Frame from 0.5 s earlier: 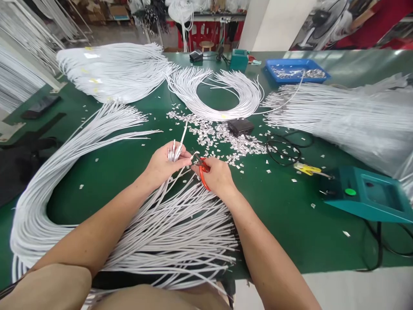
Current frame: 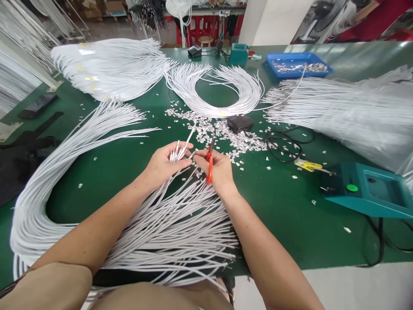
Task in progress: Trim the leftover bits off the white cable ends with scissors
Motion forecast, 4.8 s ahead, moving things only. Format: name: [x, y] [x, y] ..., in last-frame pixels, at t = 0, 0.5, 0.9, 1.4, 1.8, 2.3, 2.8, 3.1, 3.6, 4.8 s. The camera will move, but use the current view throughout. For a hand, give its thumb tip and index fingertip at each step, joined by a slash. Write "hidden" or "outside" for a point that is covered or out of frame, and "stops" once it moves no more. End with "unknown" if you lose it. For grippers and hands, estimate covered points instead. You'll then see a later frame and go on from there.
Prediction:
red-handled scissors: [210, 161] [209, 161] [200, 164] [202, 165] [201, 165] [200, 165] [210, 163] [212, 159] [212, 158] [203, 162]
left hand: [193, 161]/[191, 148] [192, 160]/[192, 149] [190, 157]/[189, 147] [190, 157]/[185, 147] [188, 158]/[182, 152] [189, 158]/[183, 153] [190, 159]/[182, 154] [193, 162]/[185, 155] [193, 161]/[184, 154] [188, 160]/[175, 156]
right hand: [196, 157]/[194, 156] [197, 159]/[197, 162] [197, 162]/[203, 170] [194, 162]/[204, 170] [194, 164]/[201, 170] [196, 162]/[204, 171] [197, 159]/[200, 164] [195, 157]/[193, 158] [196, 153]/[196, 159] [194, 161]/[198, 166]

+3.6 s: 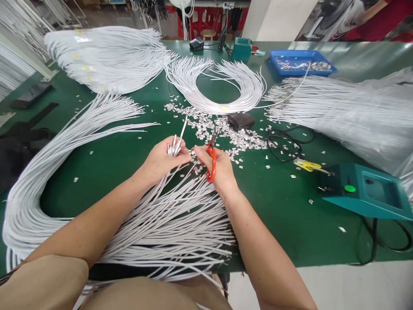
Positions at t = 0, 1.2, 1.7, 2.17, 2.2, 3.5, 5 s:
red-handled scissors: [212, 155] [202, 159] [197, 163] [209, 157] [211, 156] [208, 156] [213, 155]
left hand: [193, 157]/[183, 150] [187, 156]/[174, 151] [189, 156]/[177, 153] [190, 157]/[178, 153] [190, 157]/[179, 154] [192, 158]/[179, 154] [195, 156]/[185, 153]
right hand: [195, 149]/[196, 156] [193, 157]/[197, 163] [192, 162]/[198, 170] [195, 154]/[195, 158] [195, 153]/[194, 156] [191, 152]/[191, 156] [195, 151]/[195, 154]

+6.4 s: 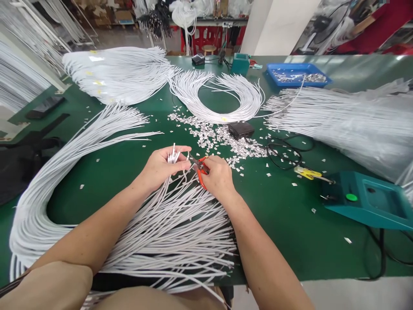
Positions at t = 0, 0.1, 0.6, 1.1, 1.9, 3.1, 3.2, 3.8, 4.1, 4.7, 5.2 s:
red-handled scissors: [201, 169] [201, 169] [201, 167] [203, 166] [202, 168] [216, 162] stops
small bunch of white cables: [172, 161] [171, 161] [172, 160] [172, 161] [175, 163] [176, 164] [178, 165] [181, 166] [178, 167] [179, 162] [180, 164]
left hand: [192, 164]/[190, 150] [191, 164]/[189, 149] [190, 164]/[189, 149] [192, 163]/[190, 149] [195, 162]/[189, 162] [195, 164]/[192, 160] [195, 163]/[193, 160] [195, 164]/[195, 158] [193, 162]/[191, 155] [191, 161]/[196, 151] [193, 164]/[198, 154]
right hand: [198, 166]/[202, 173] [198, 166]/[203, 173] [198, 164]/[203, 171] [204, 162]/[207, 171] [198, 167]/[206, 176] [200, 160]/[199, 160] [199, 160]/[199, 161] [195, 159]/[197, 161] [200, 157]/[200, 160] [198, 159]/[194, 159] [195, 161]/[195, 161]

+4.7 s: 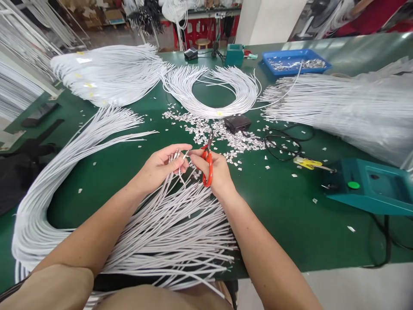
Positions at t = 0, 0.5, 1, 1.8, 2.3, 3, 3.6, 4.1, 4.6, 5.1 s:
red-handled scissors: [207, 158] [209, 159] [203, 164] [200, 163] [202, 161] [197, 164] [207, 154] [198, 158] [208, 156] [217, 155]
small bunch of white cables: [173, 160] [174, 161] [172, 163] [168, 161] [168, 160] [168, 159] [164, 154] [151, 149] [153, 147] [173, 155]
left hand: [185, 158]/[191, 148] [187, 161]/[193, 151] [188, 163]/[190, 153] [185, 160]/[182, 160] [185, 159]/[185, 154] [184, 157]/[184, 150] [178, 147]/[177, 140] [173, 144]/[169, 134] [170, 140]/[165, 134] [192, 159]/[187, 142]
right hand: [191, 155]/[188, 156] [188, 157]/[189, 158] [190, 161]/[191, 164] [201, 162]/[202, 168] [202, 157]/[209, 169] [199, 162]/[203, 170] [213, 149]/[214, 155] [209, 153]/[207, 160] [209, 154]/[210, 162] [202, 149]/[206, 157]

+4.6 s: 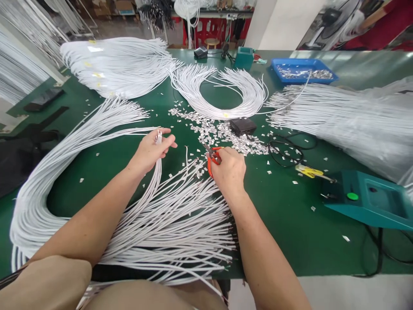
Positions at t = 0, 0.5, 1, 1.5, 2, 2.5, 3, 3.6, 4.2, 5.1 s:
red-handled scissors: [212, 157] [223, 157] [224, 158] [251, 152] [211, 162] [207, 163] [202, 166] [200, 166] [200, 164] [213, 160]
small bunch of white cables: [159, 143] [178, 152] [182, 157] [180, 160] [178, 158] [176, 156] [176, 155] [174, 154] [176, 155] [183, 159]
left hand: [176, 138]/[171, 131] [197, 158]/[192, 141] [203, 165]/[197, 143] [192, 165]/[193, 145] [193, 165]/[193, 147] [192, 158]/[190, 145] [193, 158]/[188, 146] [193, 161]/[188, 145] [193, 160]/[187, 144] [197, 159]/[194, 150]
right hand: [213, 154]/[214, 162] [209, 150]/[211, 157] [206, 151]/[205, 154] [233, 143]/[233, 142] [192, 159]/[196, 163] [199, 161]/[210, 168] [197, 166]/[207, 173] [194, 165]/[205, 174] [197, 163]/[205, 173] [199, 157]/[197, 158]

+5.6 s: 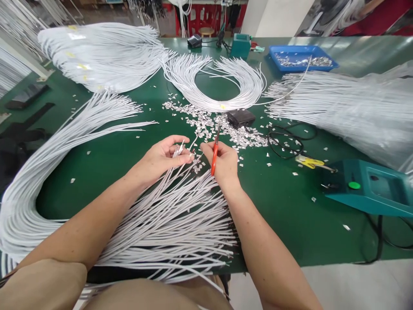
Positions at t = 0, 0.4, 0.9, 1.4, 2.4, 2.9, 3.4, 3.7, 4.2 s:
red-handled scissors: [215, 151] [205, 159] [197, 162] [202, 157] [192, 165] [191, 165] [203, 158] stops
small bunch of white cables: [177, 153] [180, 157] [177, 158] [163, 152] [161, 151] [159, 150] [163, 153] stops
left hand: [191, 157]/[189, 142] [189, 164]/[191, 143] [186, 168]/[189, 145] [181, 160]/[184, 154] [178, 160]/[178, 160] [178, 158]/[178, 160] [183, 164]/[179, 162] [183, 163]/[180, 155] [185, 164]/[180, 148]
right hand: [203, 147]/[202, 151] [196, 153]/[192, 153] [185, 162]/[187, 164] [183, 159]/[188, 163] [188, 166]/[196, 173] [186, 165]/[195, 173] [186, 156]/[184, 157] stops

